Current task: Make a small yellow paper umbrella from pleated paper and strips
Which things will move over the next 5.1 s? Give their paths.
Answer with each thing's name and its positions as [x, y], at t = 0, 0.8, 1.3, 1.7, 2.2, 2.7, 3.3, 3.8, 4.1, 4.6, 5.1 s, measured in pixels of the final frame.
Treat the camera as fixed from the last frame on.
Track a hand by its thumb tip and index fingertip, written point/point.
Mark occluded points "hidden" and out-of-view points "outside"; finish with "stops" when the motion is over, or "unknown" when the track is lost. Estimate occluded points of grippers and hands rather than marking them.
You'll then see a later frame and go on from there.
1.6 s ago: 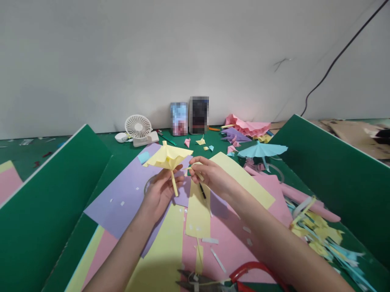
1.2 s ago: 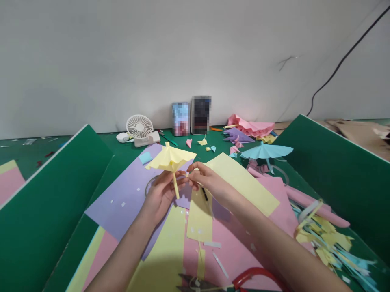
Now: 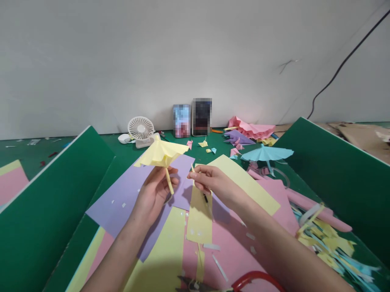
yellow paper umbrella: [163, 156] [169, 160] [162, 162] [162, 162] [162, 162] [162, 162] [162, 161] [156, 151] [157, 151] [143, 148] [165, 161]
small yellow paper strip: [193, 169] [188, 181] [187, 185] [187, 185] [187, 185] [187, 185] [187, 185] [192, 178] [196, 172] [198, 195] [196, 179]
left hand: [168, 168]/[170, 167] [171, 173]/[174, 172] [166, 174]/[169, 173] [165, 175]/[168, 172] [164, 175]/[169, 172] [164, 176]/[169, 172] [165, 175]/[169, 172] [161, 167]/[166, 167] [162, 169]/[170, 169] [152, 172]/[161, 173] [169, 182]/[179, 178]
right hand: [189, 173]/[193, 183] [187, 184]/[181, 183] [185, 140]/[185, 128] [185, 139]/[184, 128] [183, 139]/[184, 128] [182, 139]/[183, 126] [188, 141]/[185, 141] [186, 184]/[181, 167] [192, 176]/[197, 191] [205, 203]/[197, 206] [214, 187]/[202, 193]

